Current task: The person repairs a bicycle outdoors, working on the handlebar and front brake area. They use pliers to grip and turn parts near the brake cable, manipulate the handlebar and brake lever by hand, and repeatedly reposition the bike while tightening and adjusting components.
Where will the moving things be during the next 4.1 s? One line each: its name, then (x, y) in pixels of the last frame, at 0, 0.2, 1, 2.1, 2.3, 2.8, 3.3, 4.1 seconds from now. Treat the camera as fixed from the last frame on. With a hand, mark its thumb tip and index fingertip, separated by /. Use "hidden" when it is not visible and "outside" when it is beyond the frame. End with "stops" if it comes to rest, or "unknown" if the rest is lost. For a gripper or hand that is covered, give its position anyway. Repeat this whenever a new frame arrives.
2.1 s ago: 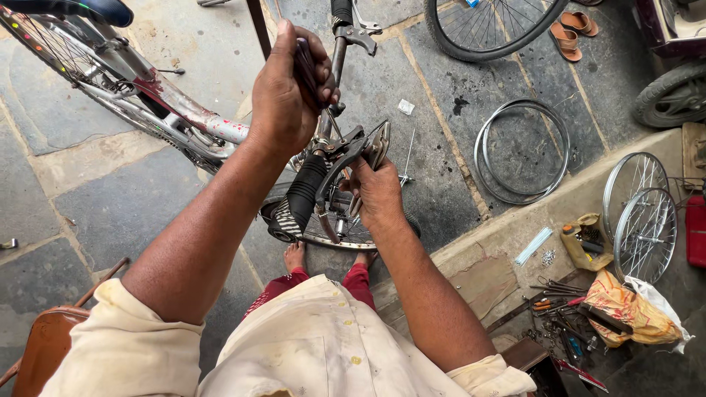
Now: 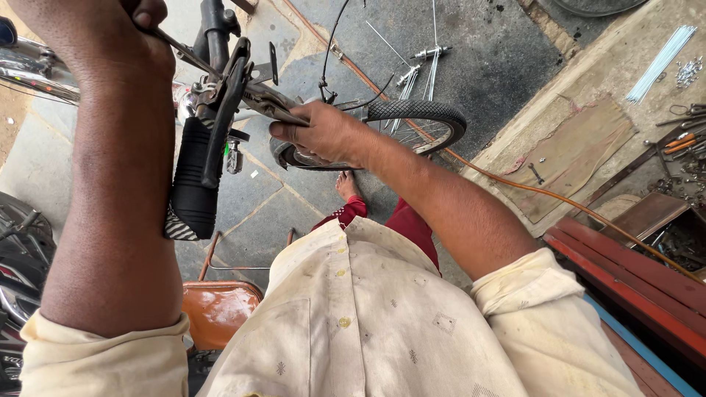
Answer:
metal pliers: (276, 106) (286, 101) (289, 107) (287, 106) (279, 101) (309, 88) (320, 45) (324, 44)
purple-handled screwdriver: hidden (167, 39) (159, 38) (152, 40) (156, 38) outside outside outside
right hand: (274, 132)/(286, 140) (304, 116)/(311, 98) (295, 127)/(283, 143) (290, 123)/(304, 150) (281, 130)/(294, 133) (299, 88)/(299, 78) (300, 68)/(305, 78) (298, 67)/(303, 64)

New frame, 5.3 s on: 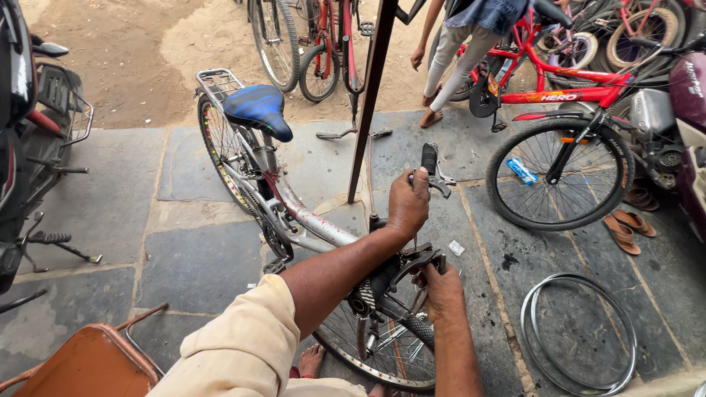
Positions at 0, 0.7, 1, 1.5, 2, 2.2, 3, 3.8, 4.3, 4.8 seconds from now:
metal pliers: (438, 266) (428, 265) (421, 275) (414, 277) (403, 275) (402, 274) (399, 267) (399, 269) (392, 264) (385, 261)
purple-handled screwdriver: (415, 198) (405, 197) (404, 196) (401, 197) (391, 204) (389, 211) (388, 209) (385, 212) (378, 211) (375, 209)
left hand: (424, 169)/(426, 188) (414, 164)/(418, 186) (414, 161)/(417, 183) (410, 166)/(414, 185) (395, 158)/(394, 181) (392, 157)/(391, 181) (387, 158)/(386, 182) (383, 157)/(384, 179) (378, 152)/(379, 175) (374, 150)/(375, 172)
right hand: (419, 260)/(418, 261) (405, 255)/(409, 251) (407, 257)/(407, 259) (403, 260)/(399, 259) (389, 264)/(385, 261) (383, 259)/(384, 257) (382, 261)/(391, 256) (382, 264)/(383, 265) (378, 260)/(372, 264) (372, 255)/(381, 258)

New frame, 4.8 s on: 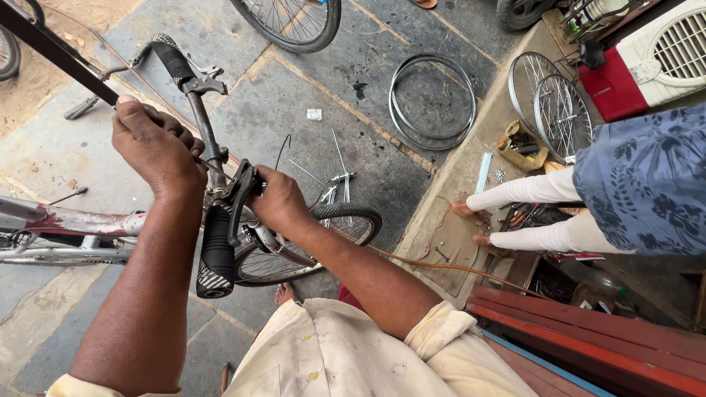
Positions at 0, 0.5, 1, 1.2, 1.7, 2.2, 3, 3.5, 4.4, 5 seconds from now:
metal pliers: (258, 185) (269, 181) (271, 179) (269, 179) (268, 181) (289, 233) (342, 228) (350, 271) (381, 302) hidden
purple-handled screwdriver: (193, 154) (201, 150) (199, 148) (201, 149) (200, 153) (224, 157) (238, 256) (259, 295) (360, 286) (356, 251)
left hand: (114, 93)/(148, 117) (126, 92)/(158, 115) (126, 92)/(161, 117) (129, 93)/(162, 117) (128, 94)/(162, 119) (242, 165)/(233, 159) (275, 246)/(265, 238) (295, 287)/(289, 283) (379, 288)/(378, 283) (374, 257)/(369, 258)
right hand: (242, 192)/(253, 186) (247, 184)/(257, 178) (249, 187)/(258, 177) (251, 190)/(262, 178) (254, 191)/(259, 183) (265, 187)/(260, 191) (313, 222)/(312, 213) (311, 275)/(307, 266) (384, 281)/(377, 301) (476, 283)/(476, 293)

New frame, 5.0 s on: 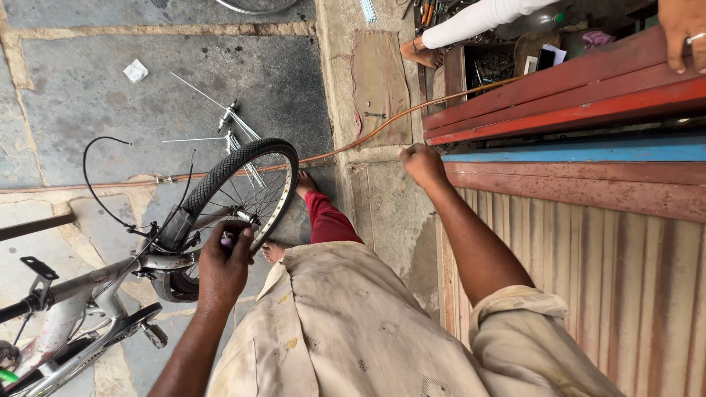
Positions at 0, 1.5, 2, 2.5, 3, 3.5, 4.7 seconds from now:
metal pliers: hidden (241, 272) (162, 213) (156, 242) (112, 258) (336, 208) (330, 122)
purple-handled screwdriver: (227, 239) (218, 299) outside (39, 319) (165, 330) (223, 316) (313, 137)
black brake lever: (38, 312) (38, 312) (38, 312) (37, 289) (128, 271) hidden hidden
left hand: (250, 229)/(250, 230) (232, 298)/(229, 282) outside (60, 344)/(42, 358) (154, 347)/(130, 350) (239, 316)/(233, 318) (323, 150)/(301, 118)
right hand: (390, 150)/(399, 157) (203, 271)/(211, 265) (189, 230)/(184, 227) (165, 265)/(161, 265) (110, 294)/(121, 284) (327, 218)/(333, 212) (323, 123)/(318, 135)

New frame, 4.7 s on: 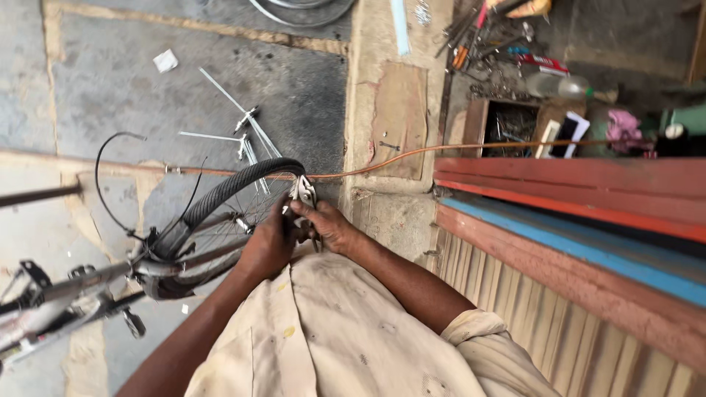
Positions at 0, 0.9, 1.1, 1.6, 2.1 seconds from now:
metal pliers: (306, 201) (147, 326) (106, 277) outside outside
purple-handled screwdriver: (285, 215) (163, 325) outside outside outside
silver bicycle with blue saddle: (44, 320) (44, 320) (44, 320) (26, 325) (21, 335)
left hand: (292, 230)/(277, 195) (105, 327)/(139, 297) outside/(78, 386) outside outside
right hand: (298, 204)/(293, 209) (139, 325)/(132, 311) (124, 287)/(126, 274) outside outside

